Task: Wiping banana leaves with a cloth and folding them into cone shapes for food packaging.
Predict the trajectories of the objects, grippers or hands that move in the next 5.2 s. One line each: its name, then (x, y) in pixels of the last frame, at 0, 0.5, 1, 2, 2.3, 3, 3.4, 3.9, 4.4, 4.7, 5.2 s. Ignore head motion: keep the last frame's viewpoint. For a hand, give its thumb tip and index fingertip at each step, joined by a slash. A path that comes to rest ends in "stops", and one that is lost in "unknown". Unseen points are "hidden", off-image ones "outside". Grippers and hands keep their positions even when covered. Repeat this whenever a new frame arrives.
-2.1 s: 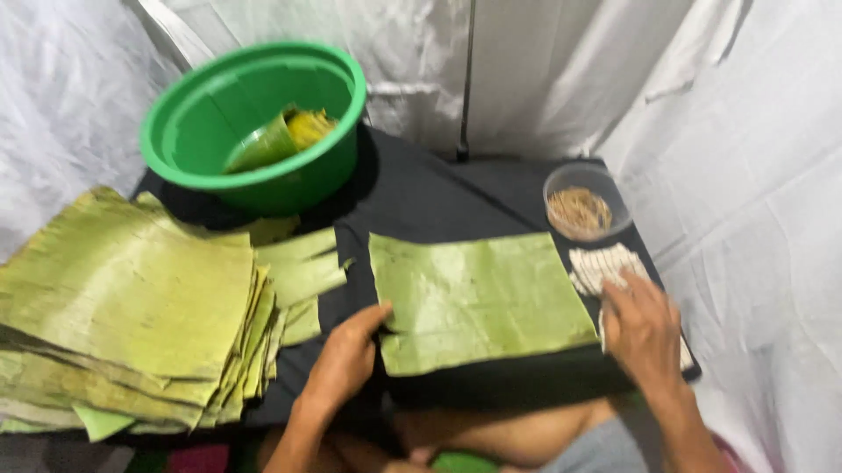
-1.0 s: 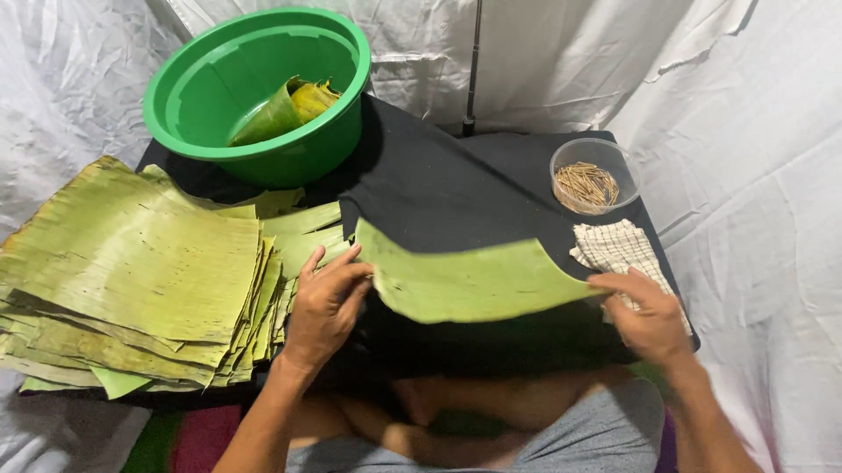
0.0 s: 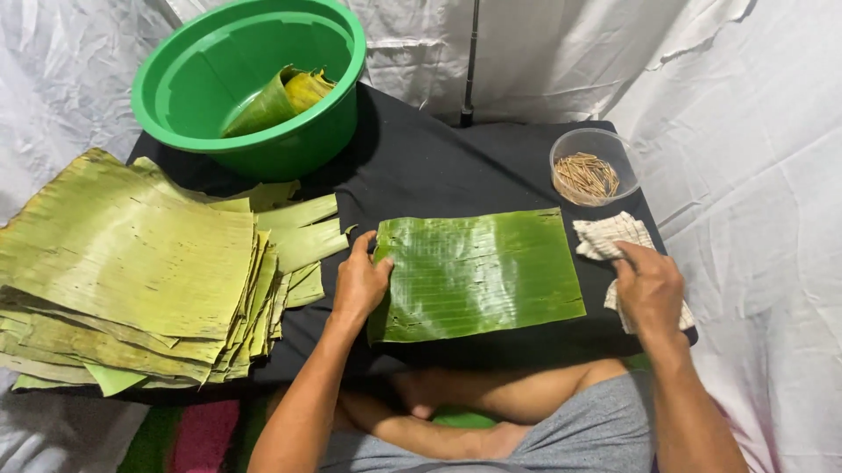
white checkered cloth: (629, 260) (458, 266) (481, 249) (452, 260) (548, 248) (457, 257) (547, 245) (431, 269) (552, 247) (432, 281) (587, 257)
right hand: (617, 265)/(616, 247) (455, 249)/(457, 231) (452, 254)/(456, 228) (435, 263)/(436, 236) (540, 241)/(535, 223) (434, 265)/(436, 237) (548, 231)/(544, 217) (411, 277)/(417, 247) (554, 236)/(549, 222) (423, 276)/(422, 255) (582, 250)/(573, 234)

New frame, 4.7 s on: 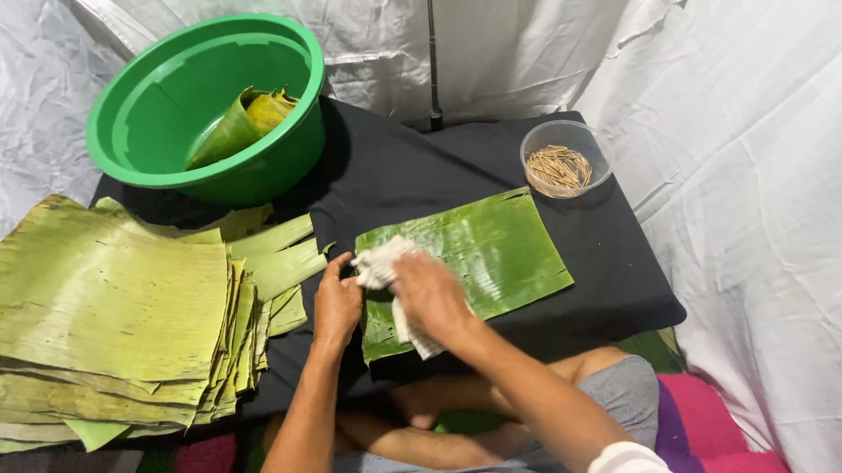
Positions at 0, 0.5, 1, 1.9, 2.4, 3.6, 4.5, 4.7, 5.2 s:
glossy green banana leaf: (463, 271) (461, 270) (453, 266) (453, 254) (439, 273) (443, 291) (435, 301) (431, 300) (437, 278)
white checkered cloth: (401, 289) (557, 247) (580, 256) stops
left hand: (356, 284)/(351, 255) (358, 279)/(345, 252) (359, 269)/(341, 243) (448, 342)/(439, 279) (383, 326)/(418, 302) (426, 308)/(417, 276) (426, 262)/(454, 257) (425, 263)/(448, 257) (411, 250)/(429, 235)
right hand: (397, 283)/(394, 262) (554, 240)/(544, 225) (455, 341)/(455, 273) (491, 267)/(477, 254) (617, 244)/(544, 238) (520, 273)/(497, 240) (491, 319)/(469, 304) (493, 315)/(459, 304) (519, 235)/(500, 233)

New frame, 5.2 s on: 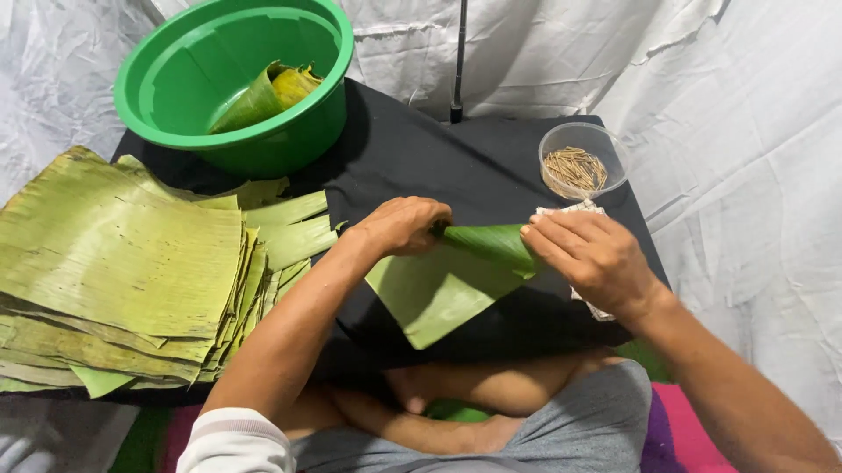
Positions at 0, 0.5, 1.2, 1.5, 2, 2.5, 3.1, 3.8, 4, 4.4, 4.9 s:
glossy green banana leaf: (454, 269) (457, 278) (446, 234) (461, 216) (451, 226) (433, 252) (433, 246) (445, 274) (443, 277) (431, 269) (437, 276)
left hand: (429, 241)/(448, 228) (433, 257)/(453, 243) (423, 255)/(411, 215) (464, 253)/(435, 220) (453, 293)/(445, 242) (429, 277)/(425, 248) (404, 259)/(349, 231) (433, 253)/(429, 260) (431, 256)/(429, 266) (410, 245)/(400, 251) (429, 238)/(417, 255)
right hand: (543, 232)/(524, 229) (544, 231)/(514, 234) (497, 302)/(495, 256) (458, 287)/(482, 239) (456, 287)/(480, 230) (473, 287)/(467, 239) (481, 301)/(476, 242) (478, 265)/(458, 255) (466, 274)/(448, 252) (471, 309)/(481, 254) (460, 286)/(453, 263)

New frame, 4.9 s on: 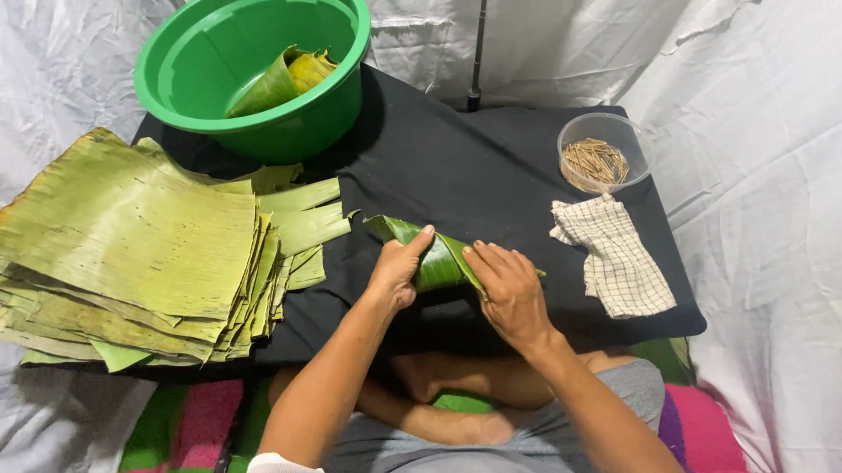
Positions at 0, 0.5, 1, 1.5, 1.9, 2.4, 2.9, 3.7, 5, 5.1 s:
glossy green banana leaf: (445, 261) (436, 257) (452, 269) (455, 270) (448, 267) (449, 267) (446, 266) (446, 253) (465, 232) (465, 234)
left hand: (438, 224)/(425, 241) (434, 300)/(420, 275) (461, 276)/(459, 266) (457, 261)/(456, 256) (457, 263)/(454, 260) (449, 255)/(446, 254) (456, 268)/(447, 260) (458, 270)/(452, 254) (467, 247)/(463, 239) (466, 247)/(462, 240)
right hand: (467, 273)/(462, 249) (465, 273)/(460, 248) (477, 270)/(463, 245) (472, 265)/(460, 247) (453, 278)/(458, 237) (470, 274)/(469, 265) (467, 280)/(464, 272) (489, 277)/(494, 249) (564, 184)/(576, 182) (575, 182)/(576, 176)

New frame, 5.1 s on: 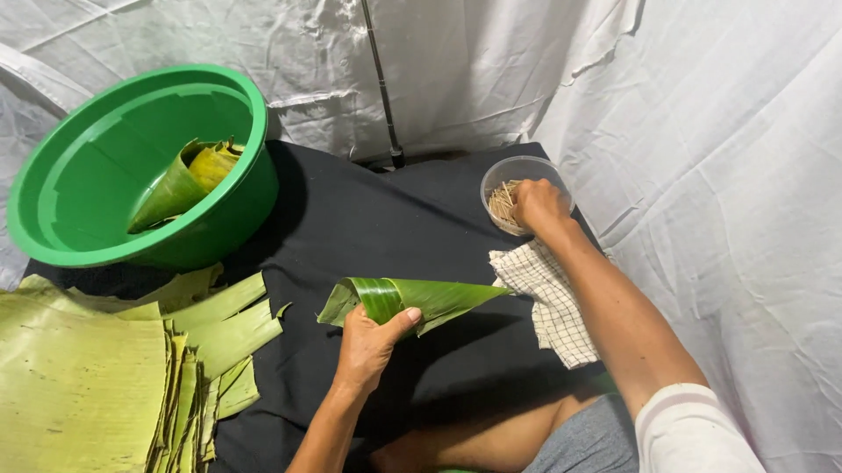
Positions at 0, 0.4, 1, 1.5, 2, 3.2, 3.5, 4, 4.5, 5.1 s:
glossy green banana leaf: (410, 300) (413, 302) (452, 264) (446, 268) (429, 273) (365, 343) (372, 342) (387, 347) stops
small wooden toothpick: hidden hidden hidden (523, 196) (518, 204) (404, 354) (408, 354) (406, 363) stops
left hand: (414, 314)/(408, 306) (415, 317)/(411, 310) (467, 277)/(456, 259) (461, 279)/(450, 266) (445, 284)/(433, 268) (403, 358)/(385, 349) (403, 361)/(388, 351) (390, 350)/(375, 340) (384, 366)/(380, 357) (385, 370)/(383, 369)
right hand: (519, 213)/(519, 205) (525, 203)/(522, 205) (523, 210)/(520, 211) (525, 205)/(519, 200) (531, 219)/(518, 210) (423, 368)/(408, 357) (422, 366)/(410, 356) (422, 372)/(409, 364) (431, 375)/(421, 365) (423, 375)/(418, 363)

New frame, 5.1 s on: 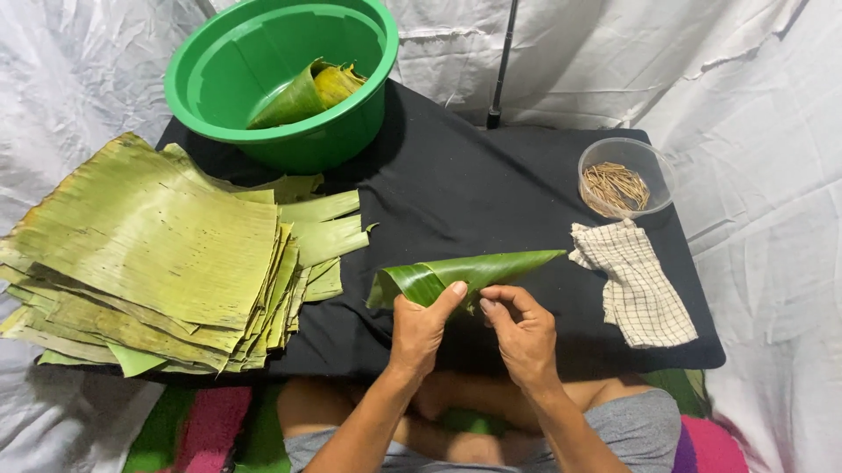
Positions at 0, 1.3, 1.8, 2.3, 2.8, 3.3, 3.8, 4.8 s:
glossy green banana leaf: (458, 276) (412, 165) outside outside (310, 13) (321, 32) (324, 40) (343, 5)
nested banana leaf cones: (308, 93) (308, 93) (297, 75) (266, 76) (315, 112) (294, 92) (295, 104) (299, 95)
left hand: (458, 290)/(457, 289) (386, 215)/(369, 167) (271, 82)/(272, 64) (266, 35)/outside (305, 97)/(326, 84) (286, 94)/(285, 86) (268, 126)/(266, 60) (326, 32)/(304, 51)
right hand: (486, 306)/(483, 296) (445, 159)/(432, 149) outside outside outside (342, 13)/(341, 6) (345, 20)/(344, 11) outside

